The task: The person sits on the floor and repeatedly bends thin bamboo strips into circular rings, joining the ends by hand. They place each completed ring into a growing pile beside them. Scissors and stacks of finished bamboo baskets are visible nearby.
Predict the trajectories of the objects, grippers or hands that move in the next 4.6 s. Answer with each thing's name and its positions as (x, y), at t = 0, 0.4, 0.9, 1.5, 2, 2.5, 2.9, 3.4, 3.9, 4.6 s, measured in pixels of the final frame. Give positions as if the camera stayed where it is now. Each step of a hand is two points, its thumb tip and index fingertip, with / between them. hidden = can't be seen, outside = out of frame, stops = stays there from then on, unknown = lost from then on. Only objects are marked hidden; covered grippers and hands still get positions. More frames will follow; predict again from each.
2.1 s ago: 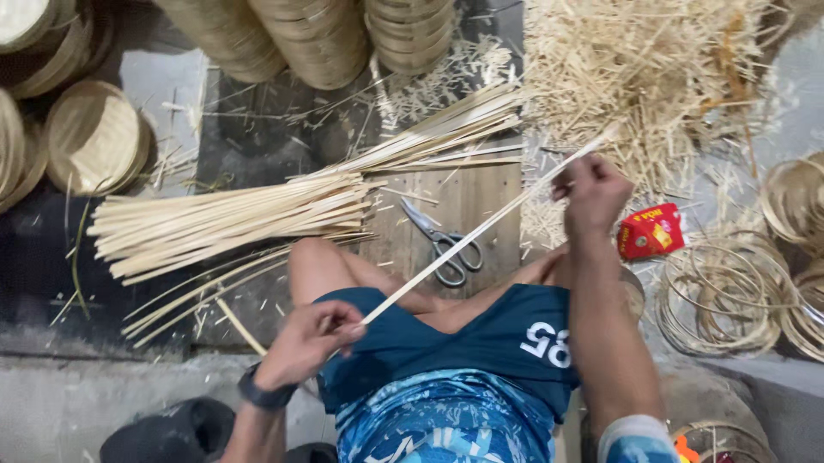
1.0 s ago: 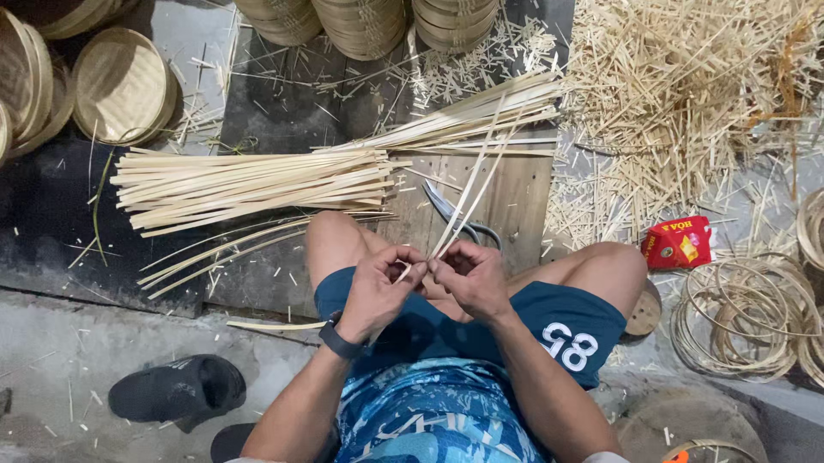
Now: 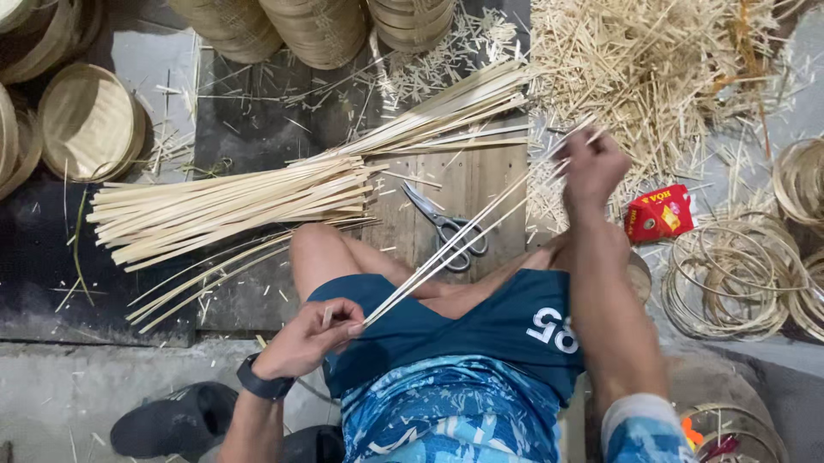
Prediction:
flat bamboo strip for a ring: (269, 350) (269, 348) (269, 346) (261, 343) (256, 346) (358, 324) (347, 240) (244, 308) (422, 262) (340, 306)
thin bamboo binding strip: (476, 225) (382, 217) (405, 205) (392, 216) (420, 209) (468, 210) (422, 217) stops
left hand: (362, 327)/(363, 329) (369, 279)/(375, 274) (399, 288)/(397, 285) (403, 289)/(402, 280) (394, 304)/(402, 288) (371, 341)/(375, 321) (338, 251)/(345, 239) (403, 249)/(406, 234) (260, 331)/(266, 328) (308, 269)/(318, 274)
right hand: (572, 137)/(569, 137) (500, 208)/(497, 204) (400, 248)/(392, 251) (411, 230)/(405, 240) (416, 237)/(408, 244) (477, 198)/(484, 201) (489, 215)/(488, 196) (438, 245)/(435, 226) (605, 170)/(602, 166) (373, 268)/(347, 269)

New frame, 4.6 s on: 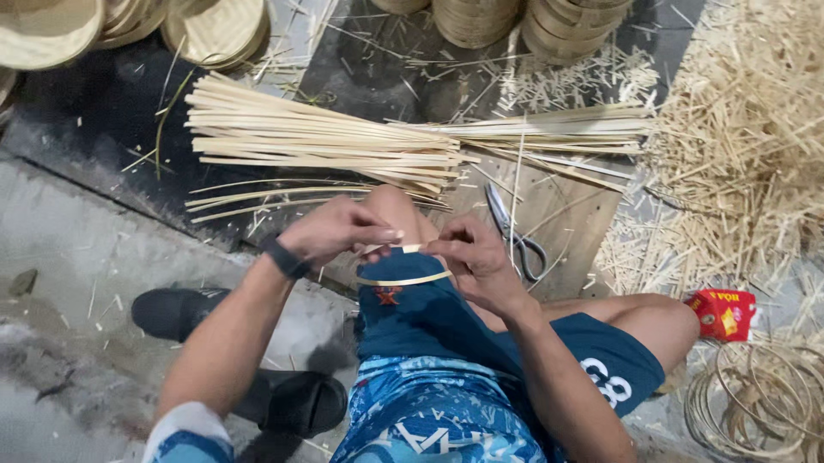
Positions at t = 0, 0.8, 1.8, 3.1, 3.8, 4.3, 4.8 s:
flat bamboo strip for a ring: (404, 280) (400, 278) (435, 270) (500, 238) (473, 222) (509, 254) (481, 220)
thin bamboo binding strip: (516, 193) (516, 193) (524, 219) (461, 239) (464, 257) (461, 221) (402, 300)
left hand: (389, 233)/(393, 241) (416, 250)/(412, 258) (372, 198)/(385, 205) (461, 261)/(466, 272) (448, 248)/(456, 253) (469, 275)/(482, 275) (449, 246)/(455, 249)
right hand: (449, 258)/(429, 250) (423, 258)/(421, 247) (517, 286)/(514, 269) (468, 224)/(471, 222) (488, 278)/(486, 276) (466, 222)/(462, 234) (454, 296)/(451, 287)

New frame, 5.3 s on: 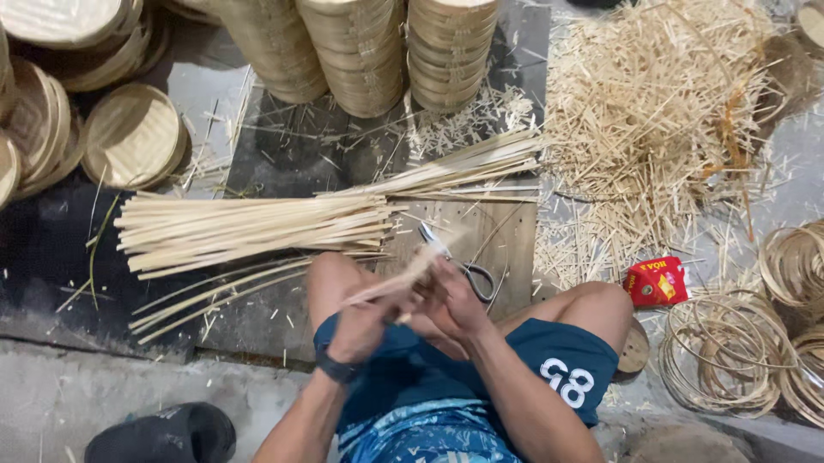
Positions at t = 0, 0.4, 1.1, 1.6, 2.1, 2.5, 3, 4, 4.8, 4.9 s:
flat bamboo strip for a ring: (406, 277) (390, 240) (475, 292) (419, 269) (428, 276) (419, 264) (426, 249) (427, 416) (430, 311) (419, 311)
thin bamboo binding strip: hidden hidden hidden (358, 275) (359, 270) (361, 267) (389, 362) (443, 357) (366, 261) (384, 245)
left hand: (399, 294)/(408, 286) (370, 263)/(378, 266) (436, 316)/(444, 319) (404, 301)/(412, 290) (405, 295)/(416, 298) (404, 293)/(411, 280) (399, 283)/(401, 272) (410, 294)/(413, 289) (422, 294)/(424, 290) (421, 292)/(424, 291)
right hand: (438, 267)/(424, 257) (473, 274)/(463, 290) (417, 247)/(422, 248) (418, 291)/(420, 288) (436, 275)/(429, 274) (414, 281)/(411, 275) (426, 336)/(420, 322) (439, 258)/(439, 251) (431, 291)/(429, 287) (438, 285)/(439, 282)

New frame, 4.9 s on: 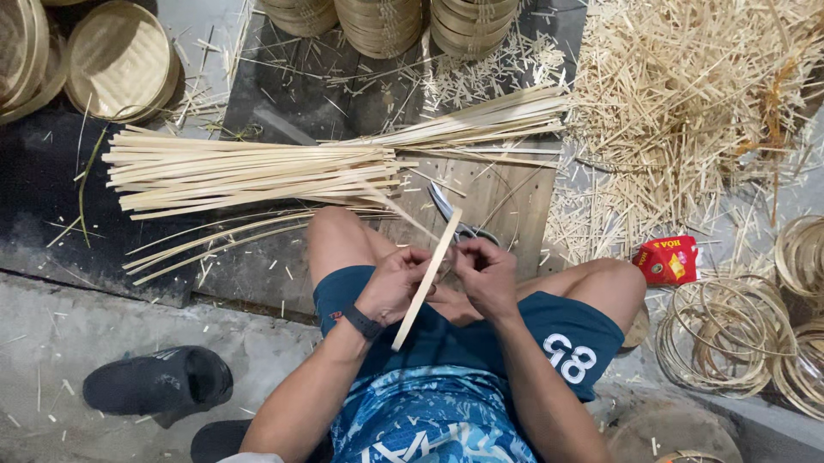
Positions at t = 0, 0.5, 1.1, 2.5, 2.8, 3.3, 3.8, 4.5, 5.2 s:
flat bamboo strip for a ring: (427, 279) (430, 296) (476, 259) (454, 293) (445, 340) (447, 343) (447, 276) (598, 269) outside
thin bamboo binding strip: (393, 208) (384, 225) hidden (468, 344) (426, 301) (421, 293) (507, 352) (651, 144) (514, 259)
left hand: (430, 259)/(433, 258) (432, 252)/(442, 257) (444, 270)/(442, 263) (427, 245)/(435, 249) (424, 238)/(435, 274) (416, 223)/(433, 269) (409, 218)/(400, 239) (295, 197)/(295, 206) (301, 187)/(306, 185)
right hand: (448, 254)/(450, 250) (444, 262)/(444, 257) (460, 267)/(457, 284) (483, 257)/(479, 237) (438, 282)/(431, 268) (436, 271)/(432, 258) (499, 232)/(481, 245) (613, 120)/(586, 120) (477, 259)/(466, 261)

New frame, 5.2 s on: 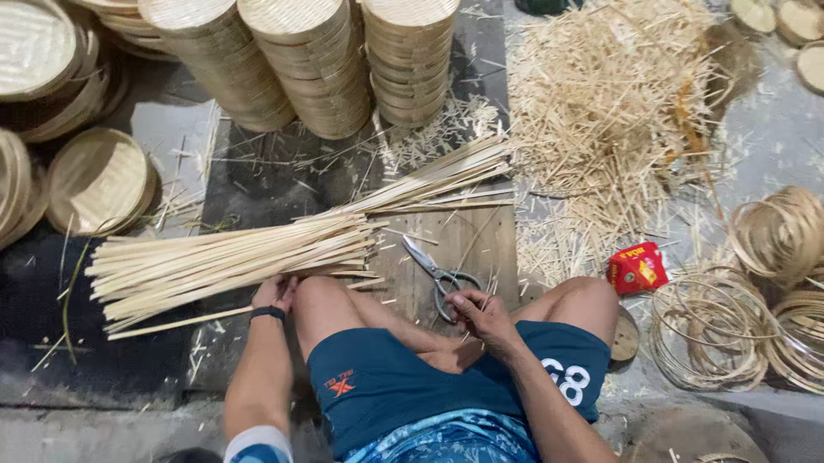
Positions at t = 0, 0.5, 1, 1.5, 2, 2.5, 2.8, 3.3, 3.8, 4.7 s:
thin bamboo binding strip: (491, 293) (480, 294) (450, 278) (534, 263) (474, 290) (401, 323) (382, 349) (415, 311) (412, 314) hidden
flat bamboo strip for a ring: hidden (257, 272) (278, 284) (357, 287) (343, 331) (338, 340) (340, 341) (350, 335) (372, 343) (382, 253)
left hand: (283, 258)/(288, 256) (271, 254)/(279, 258) (297, 277)/(304, 282) (168, 328)/(164, 315) (281, 290)/(282, 300) (321, 305)/(327, 307) (352, 305)/(353, 313) (359, 314)/(360, 318) (365, 312)/(373, 324) (359, 295)/(375, 295)
right hand: (456, 299)/(447, 303) (448, 306)/(438, 312) (412, 290)/(415, 268) (506, 237)/(523, 224) (382, 278)/(362, 265) (381, 305)/(353, 301) (376, 313)/(344, 312) (372, 315)/(369, 301) (385, 304)/(387, 294) (446, 268)/(437, 265)

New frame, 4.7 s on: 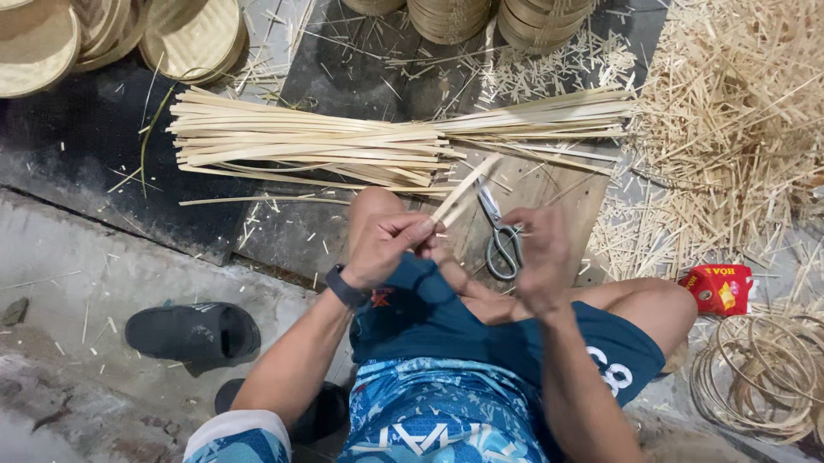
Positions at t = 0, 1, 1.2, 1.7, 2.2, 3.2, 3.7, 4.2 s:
thin bamboo binding strip: hidden (462, 246) (459, 239) (528, 351) (591, 322) hidden hidden (453, 268)
flat bamboo strip for a ring: (463, 190) (502, 237) (475, 219) (480, 229) (502, 247) (471, 200) (544, 292) (495, 205)
left hand: (426, 227)/(441, 231) (463, 264)/(471, 270) (459, 257)/(466, 255) (457, 244)/(462, 252) (468, 273)/(479, 269) (447, 257)/(457, 252) (485, 295)/(491, 300) (459, 239)/(467, 226)
right hand: (537, 232)/(520, 223) (469, 233)/(469, 232) (479, 241)/(482, 229) (496, 260)/(491, 261) (472, 240)/(461, 244) (469, 260)/(470, 247) (483, 254)/(482, 249) (485, 257)/(488, 251)

